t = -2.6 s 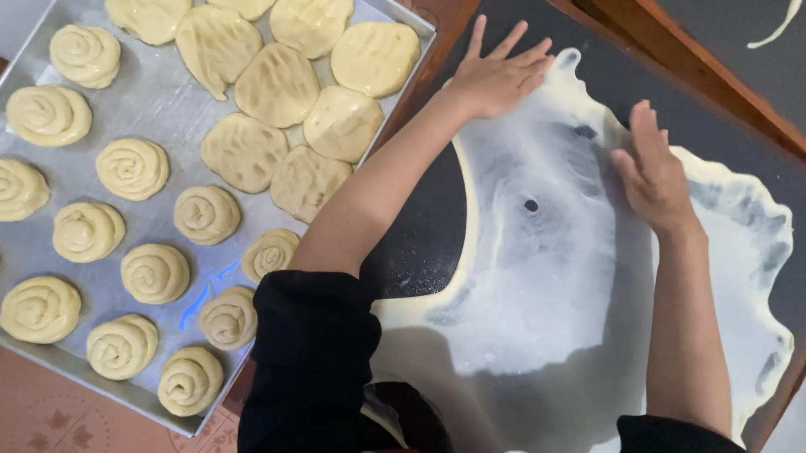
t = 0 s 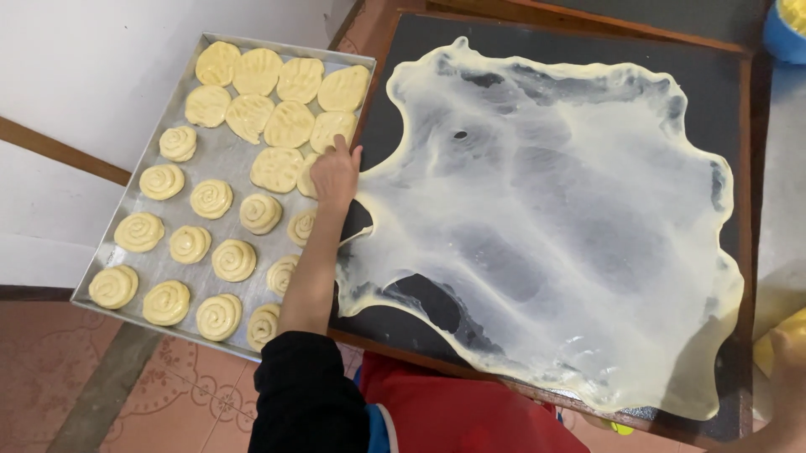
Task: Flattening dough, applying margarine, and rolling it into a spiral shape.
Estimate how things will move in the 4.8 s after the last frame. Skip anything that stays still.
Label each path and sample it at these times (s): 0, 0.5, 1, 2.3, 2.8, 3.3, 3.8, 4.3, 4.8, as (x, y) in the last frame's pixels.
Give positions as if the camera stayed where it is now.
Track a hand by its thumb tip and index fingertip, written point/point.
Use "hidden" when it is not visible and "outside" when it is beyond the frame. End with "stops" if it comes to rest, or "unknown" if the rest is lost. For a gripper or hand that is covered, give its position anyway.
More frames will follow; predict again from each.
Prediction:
thin sheet of pale dough: (548, 226) (557, 224) (565, 227) (517, 192) (537, 196) stops
lump of yellow margarine: hidden hidden hidden hidden hidden hidden outside (764, 298) (624, 231)
left hand: (363, 148)/(345, 148) (412, 131)/(407, 129) (414, 125)/(405, 133) (381, 138)/(353, 113) (340, 205)/(337, 191) (326, 265)/(300, 247) (348, 257)/(328, 243) (359, 259)/(340, 242) (363, 266)/(355, 248)

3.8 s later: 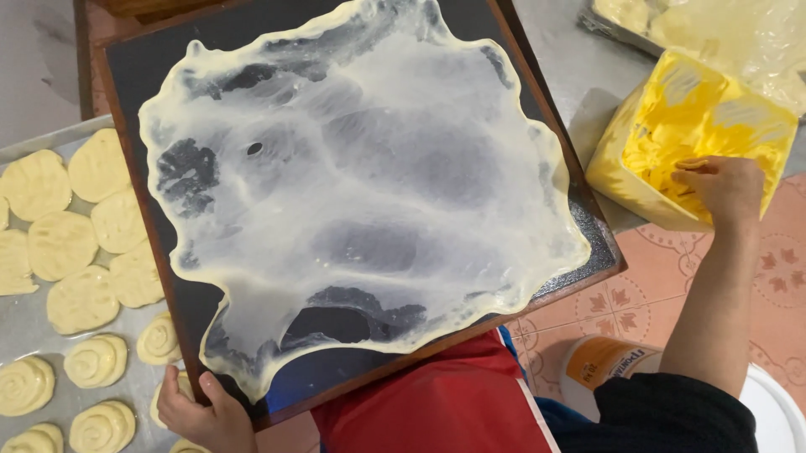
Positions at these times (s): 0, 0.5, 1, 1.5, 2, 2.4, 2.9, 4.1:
lump of yellow margarine: (690, 176) (575, 182) (449, 188) (310, 194) (333, 158) (261, 131) (217, 162) (240, 179)
left hand: (206, 372)/(174, 372) (216, 369)/(186, 363) (226, 372)/(205, 360) (223, 377)/(204, 367) (223, 382)/(194, 371) (233, 378)/(196, 371) (221, 376)/(191, 373) (219, 373)/(196, 367)
right hand: (679, 176)/(687, 166) (648, 163)/(660, 154) (535, 144)/(534, 126) (335, 178)/(324, 154) (331, 136)/(326, 148) (257, 118)/(251, 117) (209, 155)/(201, 144) (245, 179)/(227, 171)

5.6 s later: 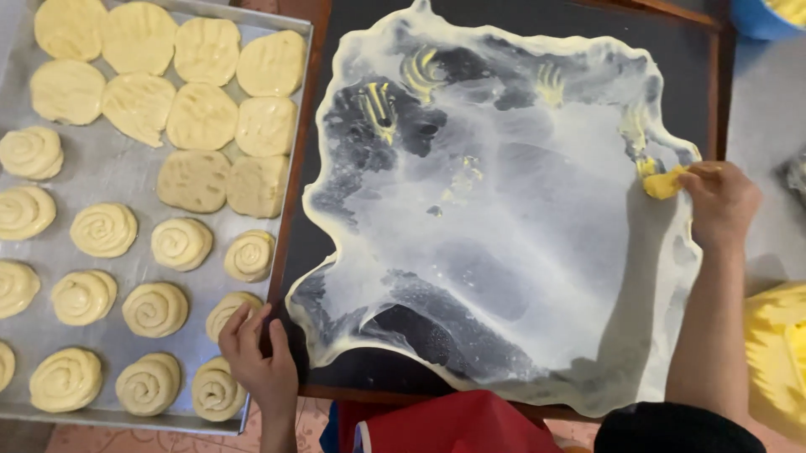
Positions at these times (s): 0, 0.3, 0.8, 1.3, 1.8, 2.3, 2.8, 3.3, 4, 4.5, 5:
lump of yellow margarine: (664, 184) (648, 208) (677, 181) (613, 359) (550, 378) (428, 327) (372, 273) (502, 248) (564, 232) (626, 183) (431, 169)
left hand: (276, 321)/(266, 309) (274, 322)/(268, 311) (266, 324)/(262, 312) (253, 331)/(256, 313) (250, 334)/(257, 317) (249, 339)/(250, 322) (264, 332)/(262, 319) (255, 328)/(253, 313) (253, 326)/(254, 311) (250, 322)/(251, 307) (248, 321)/(249, 307)
right hand: (686, 179)/(696, 170) (637, 216)/(649, 202) (661, 182)/(673, 166) (618, 357)/(620, 348) (561, 408)/(556, 376) (433, 346)/(422, 319) (385, 290)/(366, 261) (514, 287)/(501, 260) (572, 258)/(563, 235) (622, 187)/(626, 169) (440, 202)/(430, 173)

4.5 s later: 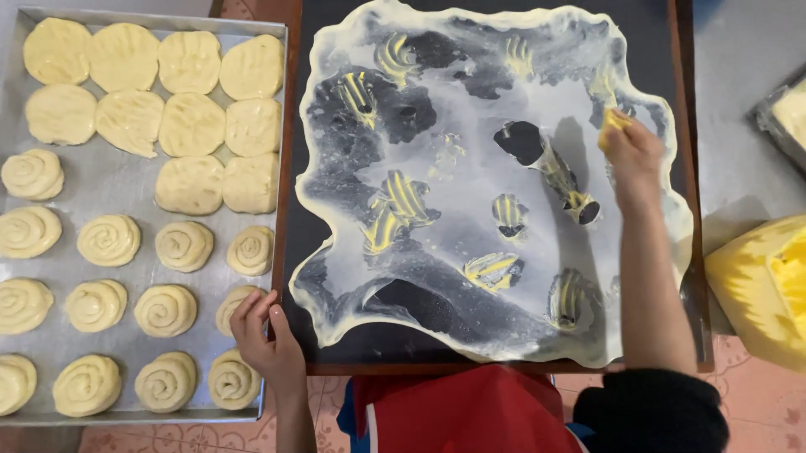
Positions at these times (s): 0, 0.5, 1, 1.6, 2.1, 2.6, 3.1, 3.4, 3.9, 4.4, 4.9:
thin sheet of pale dough: (491, 182) (491, 182) (491, 182) (491, 182) (491, 182) (488, 182) (498, 198) (490, 190) (492, 190) (480, 181) (486, 159)
lump of yellow margarine: (612, 126) (421, 143) (578, 237) hidden hidden hidden hidden hidden hidden hidden hidden
left hand: (273, 307)/(273, 293) (271, 307)/(271, 294) (271, 304)/(271, 292) (266, 295)/(270, 285) (266, 294)/(269, 287) (255, 274)/(255, 271) (627, 398)/(649, 357) (634, 390)/(665, 343) (621, 354)/(642, 319) (516, 318)/(547, 286) (499, 266)/(524, 221)
right hand: (609, 130)/(610, 113) (435, 174)/(420, 146) (587, 267)/(579, 244) (780, 337)/(776, 329) (624, 302)/(630, 299) (596, 322)/(620, 283) (734, 371)/(765, 348) (735, 392)/(740, 370) (692, 369)/(712, 343) (591, 236)/(617, 199) (614, 250)/(664, 216)

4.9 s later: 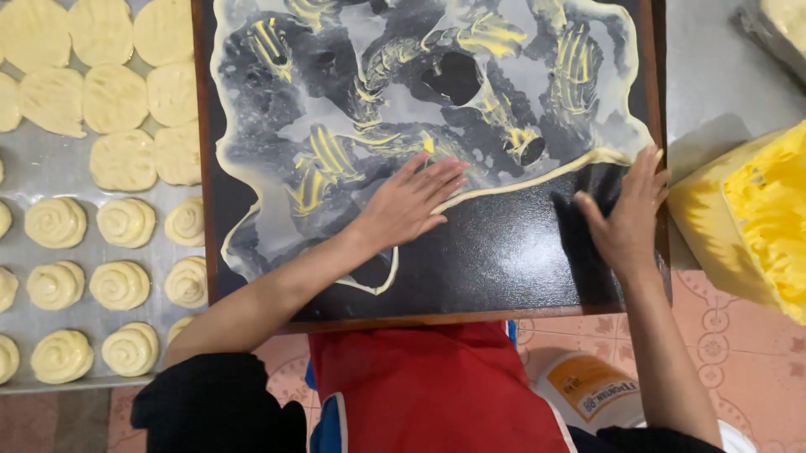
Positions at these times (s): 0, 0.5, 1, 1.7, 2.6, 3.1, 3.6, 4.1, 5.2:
thin sheet of pale dough: (416, 107) (423, 104) (417, 96) (402, 80) (427, 54) (422, 26) (415, 26) (409, 7) (401, 39)
left hand: (445, 224)/(465, 174) (385, 273)/(407, 240) (404, 258)/(419, 206) (319, 212)/(266, 182) (487, 237)/(498, 178) (479, 101)/(496, 51) (591, 153)/(627, 103) (548, 148)/(573, 95) (278, 235)/(309, 192)
right hand: (575, 196)/(631, 153) (559, 78)/(612, 19) (549, 140)/(551, 99) (462, 152)/(472, 91) (540, 155)/(601, 105) (563, 99)/(623, 54) (695, 2)/outside (578, 27)/outside (563, 31)/outside

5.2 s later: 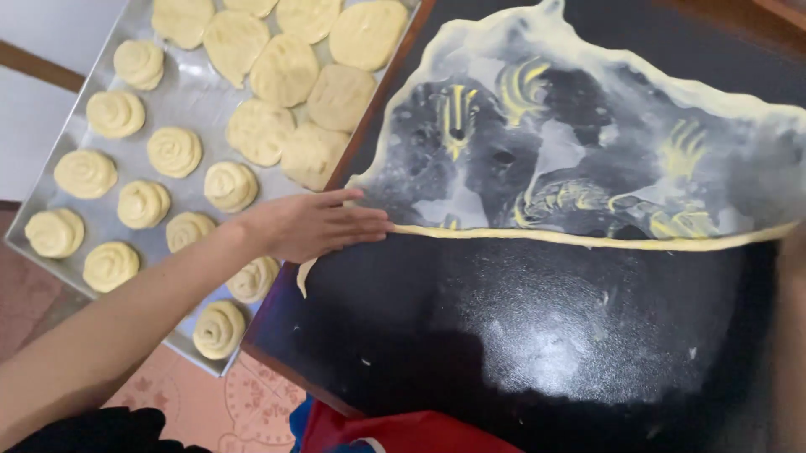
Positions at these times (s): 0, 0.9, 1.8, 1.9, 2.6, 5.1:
thin sheet of pale dough: (567, 151) (570, 115) (622, 75) (613, 71) (586, 22) outside
left hand: (338, 272)/(388, 247) (456, 143)/(433, 87) (468, 16)/outside (481, 21)/outside outside (468, 418)/(463, 414)
right hand: (748, 213)/(774, 176) (560, 170)/(616, 123) (685, 173)/(779, 123) (740, 135)/outside (576, 103)/(625, 34) unknown

